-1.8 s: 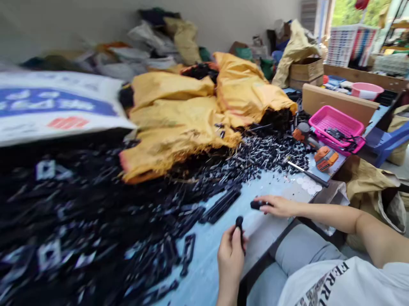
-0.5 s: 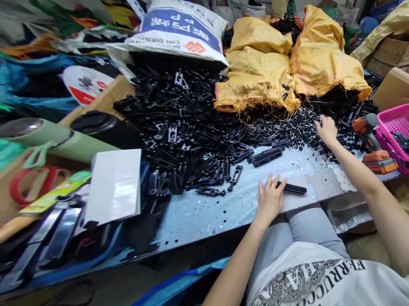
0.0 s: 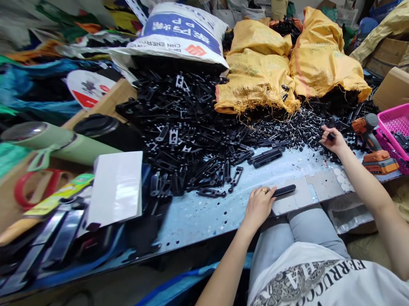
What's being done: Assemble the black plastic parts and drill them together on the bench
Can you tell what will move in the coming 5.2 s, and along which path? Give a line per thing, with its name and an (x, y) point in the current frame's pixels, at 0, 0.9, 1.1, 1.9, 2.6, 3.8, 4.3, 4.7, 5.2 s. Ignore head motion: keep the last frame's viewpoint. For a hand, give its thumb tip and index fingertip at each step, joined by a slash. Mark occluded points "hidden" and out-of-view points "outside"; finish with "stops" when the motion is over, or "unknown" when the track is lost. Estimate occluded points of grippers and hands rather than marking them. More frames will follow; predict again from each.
black plastic handle bar: (283, 191) (278, 197) (278, 199) (289, 190) (289, 190) (287, 193) (277, 194) (276, 190) (279, 189)
black plastic forked base: (330, 136) (310, 192) (311, 192) (313, 190) (316, 187) (316, 187) (316, 187) (316, 187) (304, 186)
black-headed metal pin: hidden hidden hidden hidden (304, 149) (296, 178) hidden hidden hidden
left hand: (275, 197)/(279, 188) (301, 203)/(293, 184) (300, 203)/(293, 187) (308, 141)/(304, 136) (270, 192)/(267, 193) (275, 192)/(270, 190) (281, 202)/(279, 206) (280, 200)/(279, 206) (298, 189)/(295, 180)
right hand: (324, 129)/(324, 131) (312, 195)/(315, 189) (312, 196)/(315, 190) (314, 183)/(316, 179) (306, 153)/(303, 152) (298, 187)/(292, 182) (274, 201)/(267, 190) (274, 201)/(268, 191) (303, 194)/(297, 182)

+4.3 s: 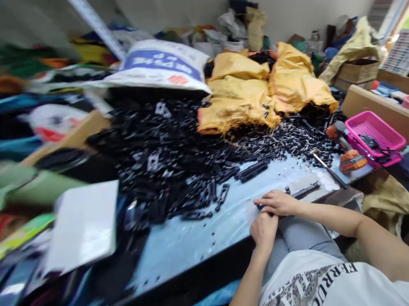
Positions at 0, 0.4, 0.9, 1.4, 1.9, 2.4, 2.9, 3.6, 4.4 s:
black plastic handle bar: (267, 207) (265, 203) (269, 202) (275, 205) (277, 209) (291, 245) (257, 181) (256, 185) (256, 185)
black plastic forked base: (305, 191) (305, 191) (293, 195) (299, 197) (295, 206) (298, 243) hidden hidden hidden
black plastic handle bar: hidden hidden hidden hidden hidden hidden hidden (261, 135) (286, 175)
left hand: (272, 213)/(270, 218) (271, 211)/(270, 218) (287, 198)/(284, 190) (294, 205)/(288, 193) (274, 198)/(272, 208) (270, 267)/(281, 225) (260, 177)/(252, 169) (230, 155)/(227, 152) (267, 196)/(267, 187)
right hand: (264, 213)/(256, 203) (264, 213)/(258, 204) (292, 202)/(285, 192) (297, 202)/(289, 192) (299, 213)/(304, 197) (285, 215)/(268, 209) (256, 137)/(252, 136) (256, 131)/(256, 133) (283, 182)/(278, 172)

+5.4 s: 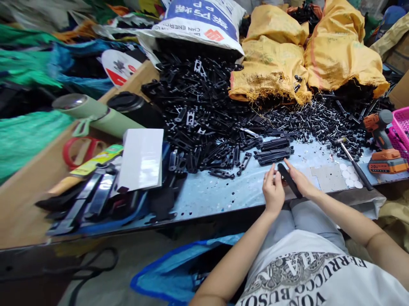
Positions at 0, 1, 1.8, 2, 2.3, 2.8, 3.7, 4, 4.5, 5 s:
short black plastic link: (277, 173) (282, 189) hidden hidden hidden hidden (292, 185) stops
black plastic handle bar: (289, 180) (286, 176) (281, 180) (281, 180) (280, 181) (280, 182) (297, 176) stops
black plastic forked base: hidden hidden (312, 181) (312, 181) (311, 180) (311, 178) (323, 182) stops
black-headed metal pin: hidden hidden hidden hidden hidden hidden hidden (323, 149) (315, 170) hidden
left hand: (277, 175)/(275, 165) (281, 180)/(287, 174) (298, 179)/(300, 172) (305, 190)/(300, 174) (303, 191)/(298, 175) (301, 188)/(297, 178) (278, 171)/(276, 170) (276, 174)/(274, 172) (281, 172)/(283, 170) (285, 176)/(287, 172)
right hand: (292, 168)/(284, 159) (346, 107)/(345, 107) (308, 188)/(311, 182) (308, 188)/(311, 184) (307, 187)/(310, 184) (307, 183)/(310, 180) (329, 145)/(327, 143) (324, 150)/(320, 150) (316, 170)/(313, 171) (314, 173)/(313, 174)

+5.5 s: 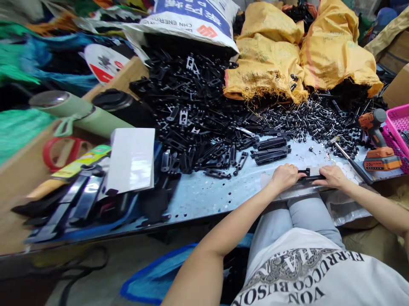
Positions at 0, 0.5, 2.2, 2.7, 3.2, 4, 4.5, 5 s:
black plastic handle bar: (298, 174) (303, 214) hidden hidden hidden (267, 161) stops
black plastic forked base: (314, 178) (310, 212) hidden hidden hidden hidden hidden hidden
short black plastic link: hidden hidden hidden hidden hidden (296, 169) (286, 171) (283, 184)
black plastic handle bar: hidden hidden (307, 168) (308, 181) (312, 166) (309, 169) (296, 173) (297, 178)
left hand: (306, 177)/(301, 170) (288, 233)/(304, 197) unknown
right hand: (314, 182)/(323, 176) (308, 189)/(292, 179) (308, 175)/(310, 165) (311, 187)/(303, 181) (307, 173)/(312, 161) (306, 176)/(299, 161) (295, 178)/(292, 162) (328, 114)/(331, 109)

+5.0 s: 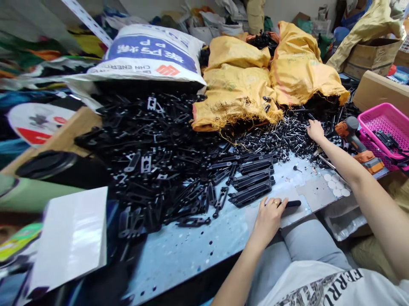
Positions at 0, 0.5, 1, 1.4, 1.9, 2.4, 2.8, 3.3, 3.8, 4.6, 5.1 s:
short black plastic link: (273, 217) (273, 231) hidden hidden hidden hidden hidden hidden hidden hidden hidden
black plastic handle bar: (289, 204) (278, 202) (279, 201) (280, 202) (285, 198) (284, 196) (284, 194) (281, 191) (279, 189) (276, 210) (273, 216)
black plastic forked base: hidden hidden (309, 116) (306, 188) (305, 187) (303, 187) (300, 186) (297, 185) (299, 188) (307, 203) (301, 204)
left hand: (278, 209)/(289, 201) (269, 211)/(276, 201) (270, 208)/(275, 199) (270, 208)/(273, 199) (283, 200)/(282, 193) stops
right hand: (309, 128)/(310, 122) (310, 121)/(311, 118) (313, 127)/(317, 124) (307, 197)/(313, 188) (299, 191)/(305, 187) (299, 192)/(304, 187) (297, 193)/(303, 187) (297, 193)/(299, 187) (300, 195)/(300, 189) (306, 208)/(309, 200) (300, 207)/(302, 202)

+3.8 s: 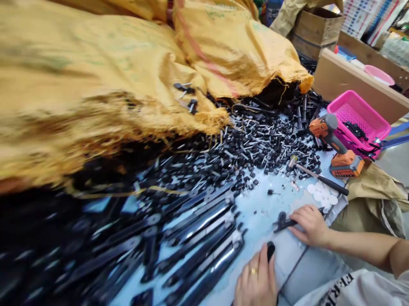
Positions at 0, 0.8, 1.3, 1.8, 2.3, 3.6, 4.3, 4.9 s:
black plastic handle bar: (268, 252) (277, 292) outside (296, 266) (296, 266) (300, 287) (245, 290) (220, 286)
black plastic forked base: (289, 223) (306, 241) (308, 258) (309, 232) (318, 229) (329, 278) hidden hidden
black-headed metal pin: (272, 192) (272, 192) (272, 192) (278, 191) (243, 255) hidden hidden hidden
left hand: (273, 261)/(269, 244) (286, 252)/(279, 235) (300, 263)/(280, 249) (288, 204)/(277, 199) (256, 258)/(251, 249) (310, 282)/(294, 281) (277, 278)/(254, 260) (232, 276)/(211, 257)
right hand: (292, 229)/(289, 220) (304, 242)/(302, 228) (303, 257)/(300, 242) (304, 218)/(303, 208) (274, 182)/(271, 182) (335, 271)/(330, 244) (231, 248)/(223, 231) (122, 200)/(114, 198)

